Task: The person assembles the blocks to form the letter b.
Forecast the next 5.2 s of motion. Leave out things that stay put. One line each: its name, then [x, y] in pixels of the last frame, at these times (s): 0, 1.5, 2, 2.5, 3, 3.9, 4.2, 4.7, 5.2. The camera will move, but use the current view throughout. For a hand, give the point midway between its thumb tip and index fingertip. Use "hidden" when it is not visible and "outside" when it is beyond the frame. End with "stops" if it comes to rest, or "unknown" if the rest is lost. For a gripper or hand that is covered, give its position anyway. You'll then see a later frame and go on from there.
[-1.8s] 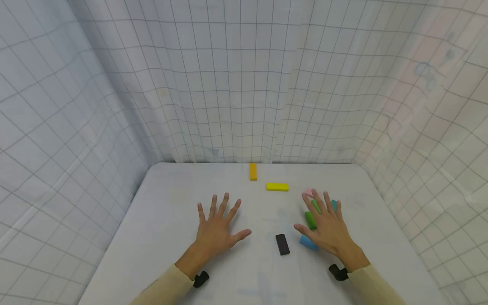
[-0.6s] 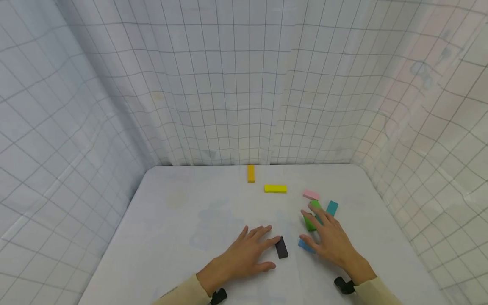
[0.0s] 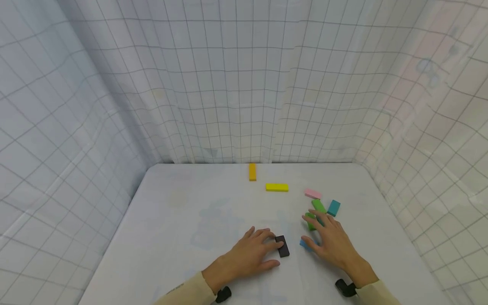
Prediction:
black block: [282, 247] [275, 244] [268, 242] [260, 240] [256, 240] [252, 243] stops
left hand: [273, 253] [265, 249] [258, 248] [252, 246] [247, 245] [242, 249] stops
right hand: [294, 226] [296, 239] [296, 242] [296, 242] [296, 242] [296, 241] [295, 240] [295, 240] [298, 248]

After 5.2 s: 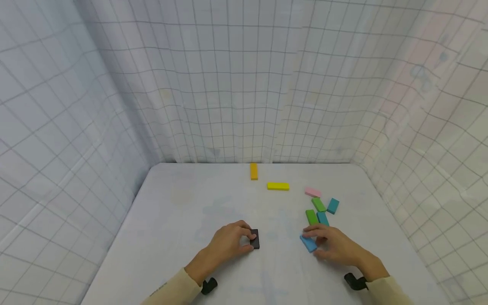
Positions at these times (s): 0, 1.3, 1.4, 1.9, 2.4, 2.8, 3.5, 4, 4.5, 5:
light blue block: [308, 242] [290, 229] [287, 228] [278, 224] [271, 218] [261, 215] [255, 217] stops
right hand: [299, 244] [283, 232] [281, 231] [271, 227] [263, 220] [254, 218] [247, 219] stops

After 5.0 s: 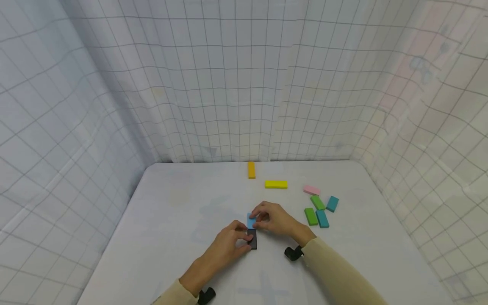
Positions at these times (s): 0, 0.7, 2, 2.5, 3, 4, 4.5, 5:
right hand: [244, 222] [244, 223] [248, 214] [255, 203] [261, 192] [266, 185] stops

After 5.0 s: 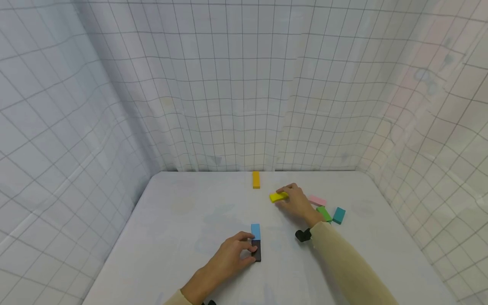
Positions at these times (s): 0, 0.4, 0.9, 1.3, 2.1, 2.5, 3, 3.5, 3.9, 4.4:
long yellow block: [279, 197] [280, 197] [279, 200] [277, 201] [272, 204] [268, 205] [264, 207] [260, 210] stops
right hand: [269, 197] [268, 199] [266, 202] [265, 204] [261, 207] [256, 210] [252, 212] [248, 215] stops

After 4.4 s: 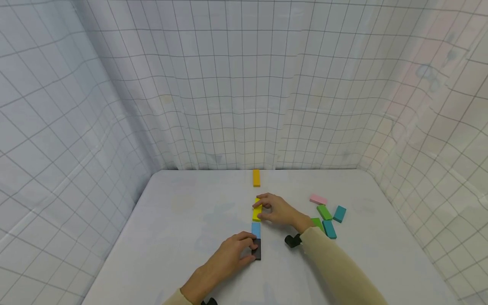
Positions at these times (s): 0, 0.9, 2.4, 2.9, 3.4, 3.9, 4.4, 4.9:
right hand: [248, 212] [246, 213] [246, 214] [246, 214] [247, 212] [246, 208] [248, 204] [249, 198]

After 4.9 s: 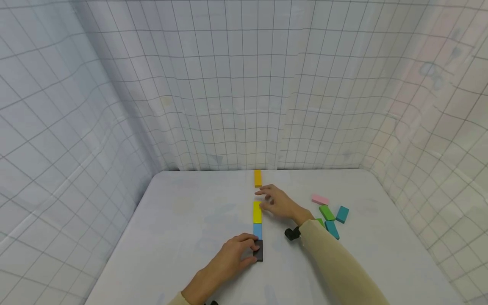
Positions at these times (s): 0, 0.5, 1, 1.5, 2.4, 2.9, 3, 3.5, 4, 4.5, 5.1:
long orange block: [258, 179] [258, 179] [258, 179] [258, 179] [258, 184] [258, 185] [258, 186] [257, 189] stops
right hand: [250, 199] [250, 194] [249, 191] [251, 189] [253, 193] [253, 194] [253, 195] [253, 199] [253, 202] stops

